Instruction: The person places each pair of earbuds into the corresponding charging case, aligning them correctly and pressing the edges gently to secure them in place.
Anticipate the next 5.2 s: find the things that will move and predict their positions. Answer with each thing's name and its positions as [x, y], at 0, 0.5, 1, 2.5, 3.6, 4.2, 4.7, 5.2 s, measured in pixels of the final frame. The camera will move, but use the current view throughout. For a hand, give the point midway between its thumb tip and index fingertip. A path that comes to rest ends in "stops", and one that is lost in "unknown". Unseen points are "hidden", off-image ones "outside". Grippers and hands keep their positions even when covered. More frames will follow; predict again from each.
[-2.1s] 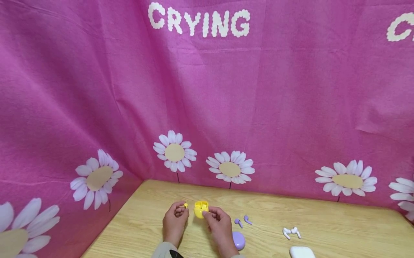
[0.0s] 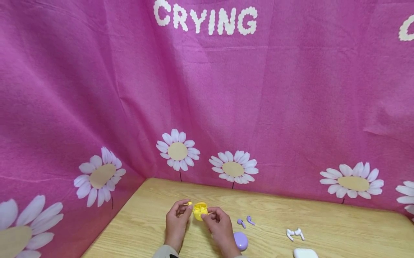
yellow earbud: [190, 204] [192, 204] [194, 205] [196, 207] stops

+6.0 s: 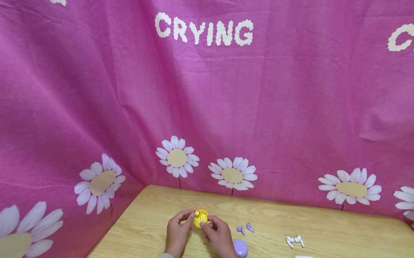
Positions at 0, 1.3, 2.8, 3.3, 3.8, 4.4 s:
yellow charging case: [201, 219] [201, 219] [202, 217] [198, 227] [195, 227] [192, 227]
yellow earbud: [197, 214] [197, 215] [198, 214] [194, 224] [192, 223] [190, 222]
left hand: [198, 207] [198, 208] [195, 210] [196, 220] [193, 219] [191, 219]
right hand: [204, 217] [204, 216] [205, 216] [201, 225] stops

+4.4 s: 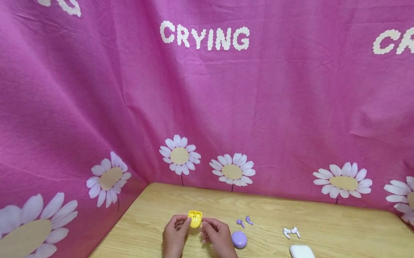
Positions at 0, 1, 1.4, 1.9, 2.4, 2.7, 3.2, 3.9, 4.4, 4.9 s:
left hand: [193, 213] [192, 217] [193, 218] [193, 220] [193, 221] [193, 221] [193, 221] [194, 221] [192, 217] [188, 214]
right hand: [205, 217] [202, 220] [201, 223] [201, 224] [201, 225] [201, 225] [201, 224] [202, 225] [202, 223] [205, 219]

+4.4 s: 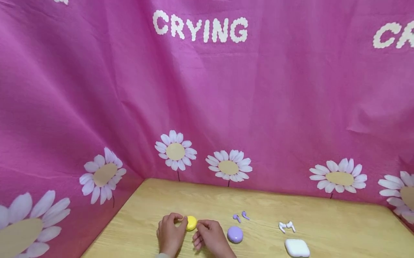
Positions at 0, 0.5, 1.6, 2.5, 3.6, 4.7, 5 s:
left hand: [189, 213] [185, 210] [222, 213] [230, 216] [234, 224] stops
right hand: [199, 219] [201, 215] [230, 198] [245, 220] [243, 227] stops

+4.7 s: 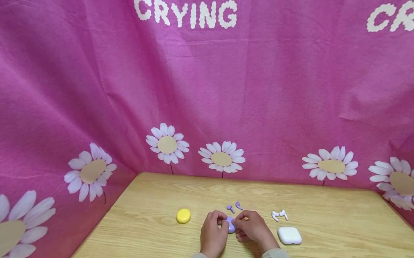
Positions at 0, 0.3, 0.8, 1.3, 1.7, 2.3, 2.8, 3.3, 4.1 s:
purple charging case: [230, 224] [230, 224] [230, 222] [229, 221] [231, 219] stops
right hand: [235, 218] [235, 218] [234, 215] [234, 214] [237, 212] [238, 210] stops

